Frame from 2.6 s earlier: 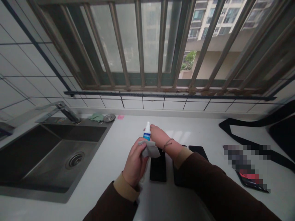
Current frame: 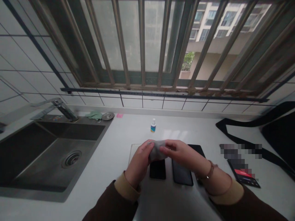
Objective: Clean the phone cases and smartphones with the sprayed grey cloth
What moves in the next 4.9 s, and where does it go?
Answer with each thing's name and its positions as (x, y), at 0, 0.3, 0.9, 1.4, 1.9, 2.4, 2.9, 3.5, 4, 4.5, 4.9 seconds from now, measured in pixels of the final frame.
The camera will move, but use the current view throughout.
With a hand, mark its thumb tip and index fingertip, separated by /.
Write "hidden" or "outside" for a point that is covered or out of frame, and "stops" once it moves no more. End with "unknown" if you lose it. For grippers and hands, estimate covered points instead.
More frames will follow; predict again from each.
grey cleaning cloth: (158, 150) (165, 152) (166, 151) (166, 153) (165, 157) (172, 150) (167, 157) (180, 144) (163, 149) (149, 177) (176, 144)
clear phone case: (135, 153) (135, 153) (135, 153) (135, 153) (135, 153) (140, 161) (145, 156) (160, 175) (162, 179) (147, 160) (157, 165)
left hand: (156, 143)/(159, 146) (164, 149)/(166, 149) (163, 148)/(164, 154) (163, 149)/(166, 154) (163, 150)/(161, 159) (145, 144)/(139, 147) (141, 141)/(141, 143) (157, 144)/(166, 150) (157, 145)/(173, 150) (140, 137)/(154, 138) (150, 139)/(160, 139)
right hand: (160, 146)/(159, 149) (165, 151)/(161, 151) (167, 151)/(165, 152) (168, 150)/(166, 152) (167, 152)/(165, 154) (173, 144)/(173, 148) (169, 150)/(170, 153) (177, 146)/(176, 146) (165, 159)/(157, 151) (155, 182)/(146, 184) (177, 148)/(171, 143)

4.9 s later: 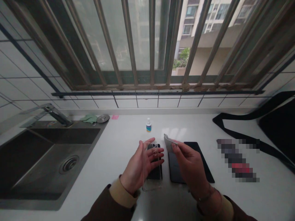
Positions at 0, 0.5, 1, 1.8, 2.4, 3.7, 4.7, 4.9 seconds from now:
grey cleaning cloth: (170, 144) (147, 171) (160, 155) (151, 165) (151, 178) (155, 153) (149, 169) (151, 184)
clear phone case: (152, 166) (143, 158) (147, 163) (148, 160) (146, 158) (150, 165) (121, 166) (128, 155)
left hand: (143, 140)/(155, 140) (129, 138)/(140, 134) (138, 139)/(148, 140) (134, 142)/(144, 138) (133, 143)/(143, 137) (145, 143)/(149, 148) (114, 178)/(121, 145) (100, 155)/(117, 136)
right hand: (170, 147)/(165, 142) (154, 176)/(143, 179) (165, 152)/(159, 153) (156, 168)/(149, 168) (150, 171)/(147, 176) (160, 161)/(153, 156) (151, 164)/(150, 169) (150, 169)/(151, 175)

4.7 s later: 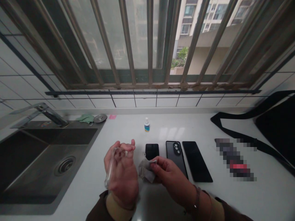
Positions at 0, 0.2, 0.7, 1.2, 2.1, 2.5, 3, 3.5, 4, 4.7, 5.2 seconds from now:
grey cleaning cloth: (147, 170) (149, 185) (159, 152) (167, 147) (147, 161) (150, 156) (147, 163) (150, 158) (147, 161) (148, 166) (158, 154)
clear phone case: (118, 168) (126, 156) (148, 185) (143, 172) (148, 165) (146, 166) (149, 167) (148, 164) (142, 153) (131, 161) (136, 154)
left hand: (110, 182)/(118, 146) (96, 156)/(114, 137) (161, 156)/(167, 164) (140, 140)/(159, 151) (138, 142)/(147, 142) (139, 142)/(152, 140) (142, 143)/(156, 143) (139, 141)/(150, 137) (130, 140)/(137, 133) (121, 182)/(123, 150) (122, 140)/(129, 133)
right hand: (149, 165)/(148, 169) (148, 170)/(149, 176) (165, 154)/(160, 151) (173, 148)/(168, 145) (155, 170)/(143, 168) (157, 166)/(145, 163) (154, 171)/(141, 169) (156, 167)/(144, 163) (154, 169)/(144, 167) (149, 161)/(143, 159) (161, 150)/(155, 149)

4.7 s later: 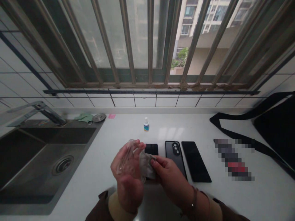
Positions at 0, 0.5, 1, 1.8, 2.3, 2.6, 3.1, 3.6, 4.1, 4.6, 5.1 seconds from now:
grey cleaning cloth: (147, 166) (157, 154) (159, 150) (153, 165) (163, 152) (151, 171) (146, 193) (150, 203) (153, 212) (156, 211) (159, 209)
clear phone case: (130, 161) (135, 154) (149, 150) (139, 155) (133, 158) stops
black-rimmed translucent phone case: (175, 157) (175, 157) (175, 157) (175, 157) (175, 157) (175, 157) (175, 157) (175, 157) (182, 164) (188, 149) (153, 162)
left hand: (119, 182)/(122, 150) (121, 140)/(128, 133) (148, 147)/(156, 142) (167, 176)/(169, 197) (132, 141)/(129, 134) (131, 148)/(128, 137) (139, 150)/(138, 145) (174, 145)/(169, 141) (173, 150)/(169, 145) (163, 136)/(162, 137) (140, 137)/(151, 138)
right hand: (148, 161)/(142, 159) (160, 150)/(154, 149) (165, 149)/(159, 145) (158, 166)/(149, 164) (169, 146)/(163, 145) (156, 167)/(147, 166) (154, 187)/(141, 190) outside outside outside (164, 217)/outside

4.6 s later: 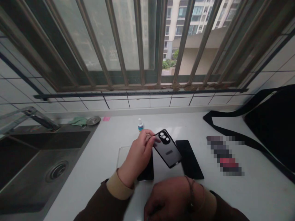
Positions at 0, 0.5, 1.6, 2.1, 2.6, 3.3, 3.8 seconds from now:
grey cleaning cloth: (148, 211) (150, 209) (142, 160) (163, 144) (144, 159) (150, 150) (144, 161)
black-rimmed translucent phone case: (167, 149) (135, 162) (137, 166) (134, 161) (139, 166) (145, 169) (135, 159)
left hand: (155, 137)/(154, 137) (133, 139)/(144, 139) (139, 144)/(154, 150) (132, 140)/(148, 141) (140, 144)/(155, 147) (147, 146)/(157, 144) (127, 141)/(136, 136)
right hand: outside (153, 216)/outside (149, 167)/(138, 166) (167, 141)/(162, 140) (149, 164)/(141, 164) (154, 157)/(148, 150) (148, 167)/(142, 163)

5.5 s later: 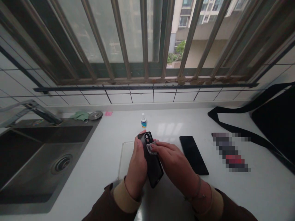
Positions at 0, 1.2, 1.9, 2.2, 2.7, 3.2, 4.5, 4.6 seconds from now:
grey cleaning cloth: (152, 148) (163, 144) (152, 150) (149, 156) (140, 161) (165, 132) (146, 156) (151, 149)
black-rimmed translucent phone case: (152, 160) (159, 167) (141, 150) (139, 150) (146, 152) (159, 163) (138, 147) (142, 149)
left hand: (139, 140)/(145, 133) (162, 146)/(161, 141) (138, 134)/(135, 134) (134, 134)/(127, 131) (136, 136)/(153, 138) (156, 143)/(165, 141) (127, 135)/(144, 133) (130, 135)/(146, 133)
right hand: (158, 154)/(151, 149) (170, 138)/(166, 140) (157, 157)/(152, 154) (156, 166)/(149, 164) (150, 173)/(142, 173) (171, 144)/(163, 138) (153, 164)/(143, 165) (155, 158)/(147, 157)

